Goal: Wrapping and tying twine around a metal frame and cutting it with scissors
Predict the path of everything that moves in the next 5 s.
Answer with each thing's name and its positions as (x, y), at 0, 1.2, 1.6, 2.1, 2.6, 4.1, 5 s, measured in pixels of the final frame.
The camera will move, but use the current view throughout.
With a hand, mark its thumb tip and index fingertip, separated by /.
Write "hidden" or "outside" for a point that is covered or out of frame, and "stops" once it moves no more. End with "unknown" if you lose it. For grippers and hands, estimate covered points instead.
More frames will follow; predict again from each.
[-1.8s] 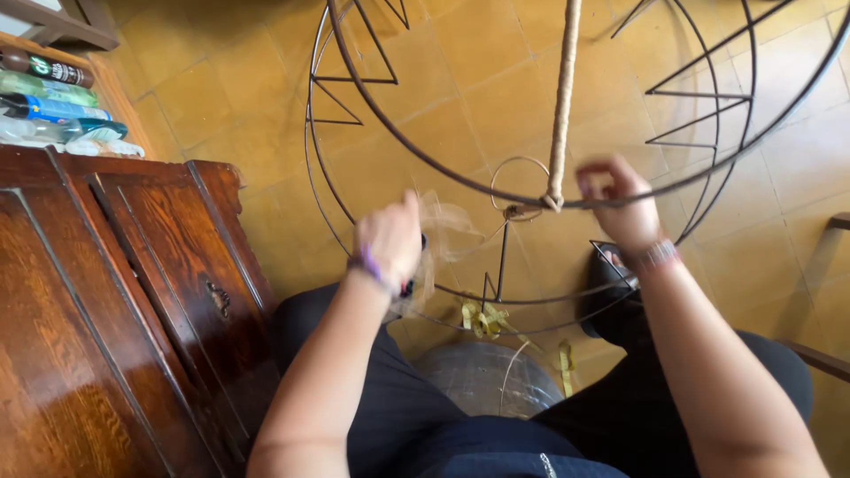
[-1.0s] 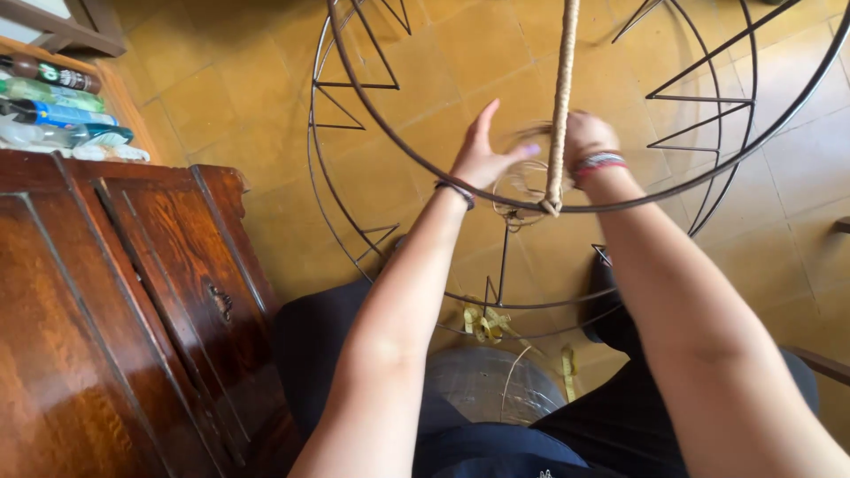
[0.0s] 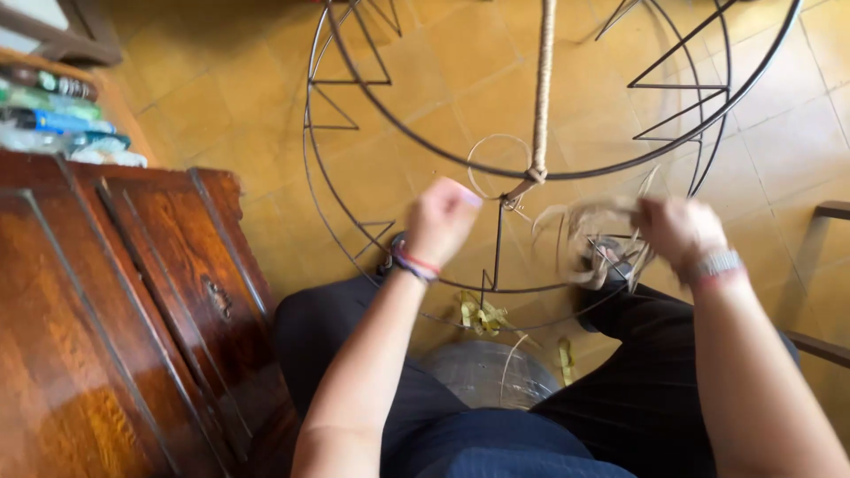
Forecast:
tan twine: (598, 242) (603, 251) (525, 123) (446, 137) (500, 260) (431, 195) (467, 179)
left hand: (474, 198)/(468, 204) (471, 182)/(469, 185) (543, 140)/(512, 59) (443, 131)/(411, 103) (536, 316)/(530, 292) (421, 215)/(395, 207) (509, 269)/(476, 268)
right hand: (634, 215)/(644, 223) (649, 231)/(643, 216) (513, 57)/(503, 76) (529, 90)/(521, 42) (510, 342)/(516, 274) (508, 298)/(518, 288) (515, 271)/(534, 271)

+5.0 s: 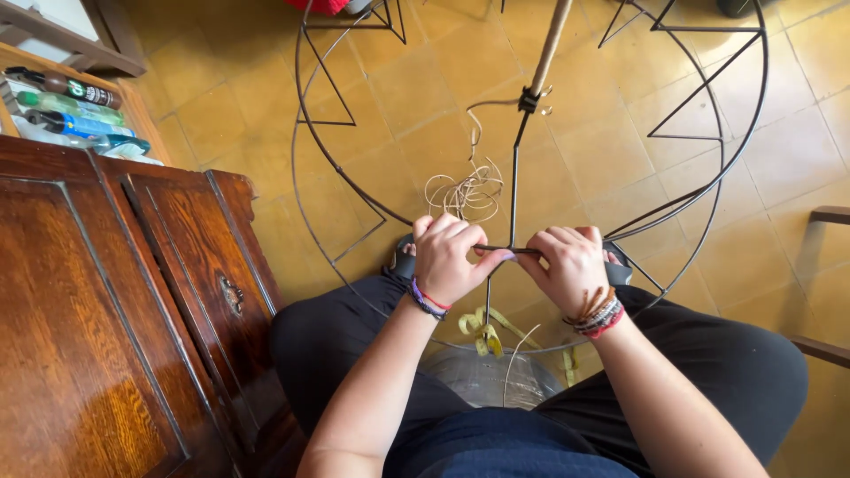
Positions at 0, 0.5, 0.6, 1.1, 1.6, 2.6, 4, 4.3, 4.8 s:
round black wire frame: (529, 119) (543, 88) (543, 66) (540, 137) (541, 183) (540, 179) (532, 150) (533, 152) (538, 146)
tan twine: (465, 193) (465, 193) (465, 193) (465, 193) (465, 193) (465, 193) (439, 197) (437, 206) (483, 262)
black binder clip: (529, 101) (529, 101) (529, 101) (529, 101) (529, 101) (529, 101) (584, 98) (605, 82) (605, 82)
left hand: (509, 252)/(479, 253) (542, 239)/(497, 247) (543, 222)/(495, 231) (551, 309)/(499, 304) (524, 348)/(494, 346) (518, 327)/(495, 325) (541, 164)/(533, 150) (532, 188)/(519, 192) (478, 228)/(464, 237)
right hand: (516, 259)/(534, 258) (534, 248)/(559, 256) (537, 235)/(565, 241) (547, 303)/(572, 309) (533, 347)/(552, 349) (536, 338)/(547, 325) (597, 106)/(610, 87) (576, 118)/(594, 103) (551, 168)/(532, 160)

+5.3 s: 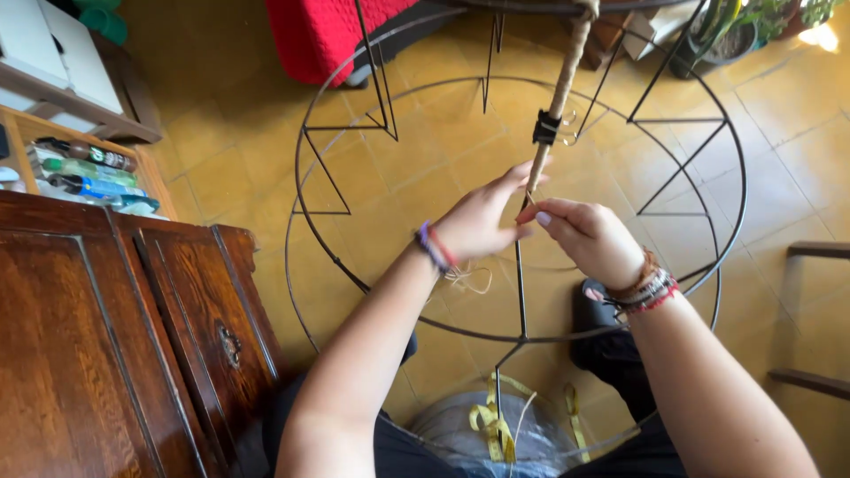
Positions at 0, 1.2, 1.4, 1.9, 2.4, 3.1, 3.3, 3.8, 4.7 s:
tan twine: (467, 272) (438, 241) (369, 207) (511, 282) (463, 249) (421, 292) (437, 285) (463, 271) (491, 238)
left hand: (527, 234)/(544, 158) (360, 154)/(372, 166) (443, 221)/(427, 220) (494, 251)/(496, 241) (434, 225)/(455, 205) (482, 380)/(495, 395) (487, 338)/(435, 343) (538, 196)/(563, 169) (497, 298)/(484, 304)
right hand: (537, 217)/(527, 211) (603, 268)/(586, 276) (601, 275)/(580, 270) (566, 310)/(571, 318) (572, 311)/(584, 325) (619, 265)/(604, 261) (605, 261)/(595, 238) (621, 175)/(634, 191) (537, 201)/(516, 186)

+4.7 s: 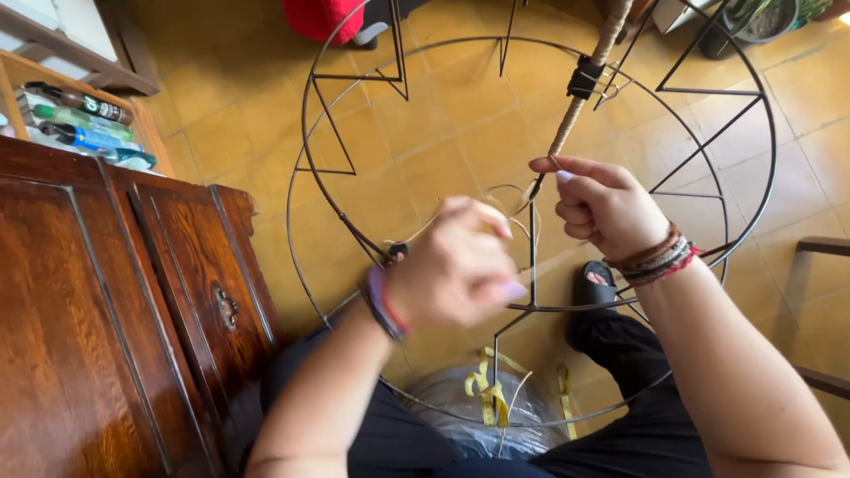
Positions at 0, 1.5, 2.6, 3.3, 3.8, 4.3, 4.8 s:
tan twine: (511, 219) (468, 238) (477, 239) (489, 226) (493, 218) (500, 200) (493, 210)
left hand: (519, 283)/(503, 289) (533, 215)/(545, 221) (532, 207)/(544, 197) (541, 181)/(583, 134) (553, 158)/(546, 148) (547, 273)/(535, 275) (449, 103)/(449, 46)
right hand: (562, 182)/(541, 166) (566, 184)/(542, 178) (565, 182)/(544, 175) (567, 173)/(544, 168) (551, 128)/(564, 139) (551, 175)/(534, 167) (561, 170)/(535, 178)

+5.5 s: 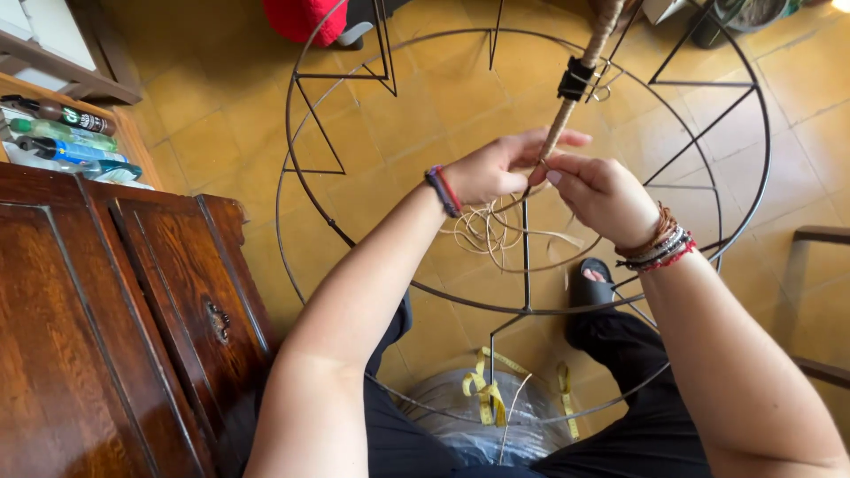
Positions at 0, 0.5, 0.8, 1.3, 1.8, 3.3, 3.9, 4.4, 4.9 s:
tan twine: (491, 228) (490, 224) (480, 207) (478, 222) (476, 213) (482, 212) (483, 225) (481, 217) (480, 193)
left hand: (546, 178)/(590, 133) (531, 159)/(534, 147) (542, 253)/(528, 254) (402, 210)/(408, 208) (388, 76)/(370, 49) (460, 239)/(440, 218) (513, 188)/(548, 161) (529, 165)/(561, 143) (547, 255)/(528, 256)
right hand: (548, 173)/(541, 186) (523, 120)/(543, 129) (527, 183)/(514, 182) (526, 176)/(521, 173) (544, 167)/(534, 177) (534, 168)/(531, 176) (532, 172)/(526, 171) (577, 111)/(588, 127) (537, 183)/(528, 176)

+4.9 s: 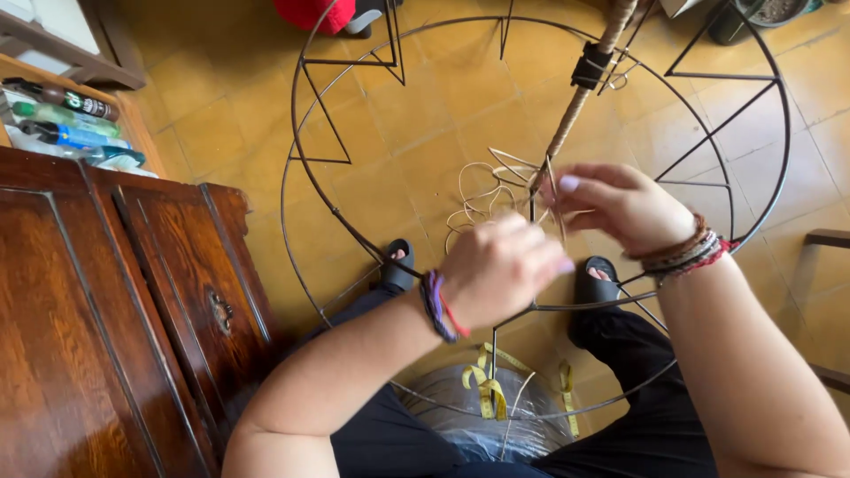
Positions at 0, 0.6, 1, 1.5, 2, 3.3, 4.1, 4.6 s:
tan twine: (498, 197) (488, 226) (498, 237) (506, 240) (499, 215) (486, 211) (497, 243) (506, 263)
left hand: (570, 263)/(548, 264) (439, 169)/(441, 142) (543, 166)/(575, 142) (533, 162)/(532, 159) (576, 320)/(552, 321) (566, 299)/(553, 285) (541, 180)/(577, 140) (546, 191)/(515, 193)
right hand: (557, 187)/(546, 179) (543, 178)/(523, 177) (568, 176)/(563, 176) (535, 133)/(549, 134) (557, 187)/(537, 175) (559, 209)/(539, 203) (611, 189)/(604, 206) (544, 140)/(554, 127)

